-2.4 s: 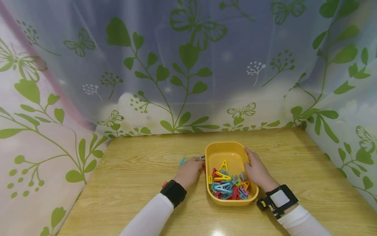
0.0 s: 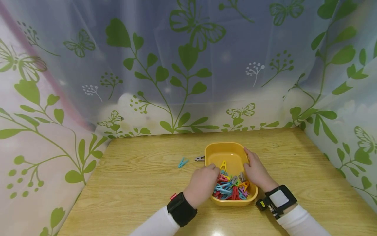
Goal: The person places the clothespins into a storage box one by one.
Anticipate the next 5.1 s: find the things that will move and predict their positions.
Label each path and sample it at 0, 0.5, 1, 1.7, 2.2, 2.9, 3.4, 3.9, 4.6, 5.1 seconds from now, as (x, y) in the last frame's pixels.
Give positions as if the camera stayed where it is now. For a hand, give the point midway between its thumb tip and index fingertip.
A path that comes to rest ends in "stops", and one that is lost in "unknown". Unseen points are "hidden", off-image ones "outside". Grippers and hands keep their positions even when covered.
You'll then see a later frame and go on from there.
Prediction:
light blue clothespin: (183, 163) (183, 163) (183, 163) (183, 163) (183, 163) (187, 161) (187, 162) (191, 156) (210, 166) (224, 173)
left hand: (215, 174) (215, 174) (215, 175) (197, 160) (189, 159) (185, 159) (184, 160) (191, 156) (213, 164) (221, 170)

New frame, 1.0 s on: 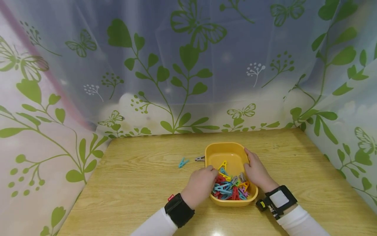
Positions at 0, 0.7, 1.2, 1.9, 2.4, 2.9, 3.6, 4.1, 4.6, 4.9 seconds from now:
light blue clothespin: (183, 163) (183, 163) (183, 163) (187, 161) (187, 161) (192, 156) (210, 166) (224, 173) stops
left hand: (215, 175) (198, 160) (189, 159) (186, 159) (184, 160) (191, 156) (214, 164) (221, 171) (223, 173) (223, 173)

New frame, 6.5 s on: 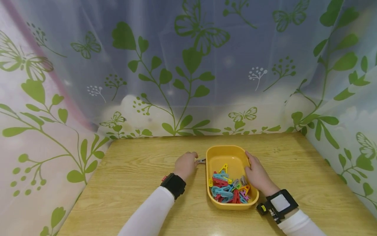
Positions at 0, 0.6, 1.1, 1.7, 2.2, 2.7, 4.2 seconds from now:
left hand: (197, 159) (202, 161) (202, 163) (198, 163) (205, 157) (217, 166) (214, 173)

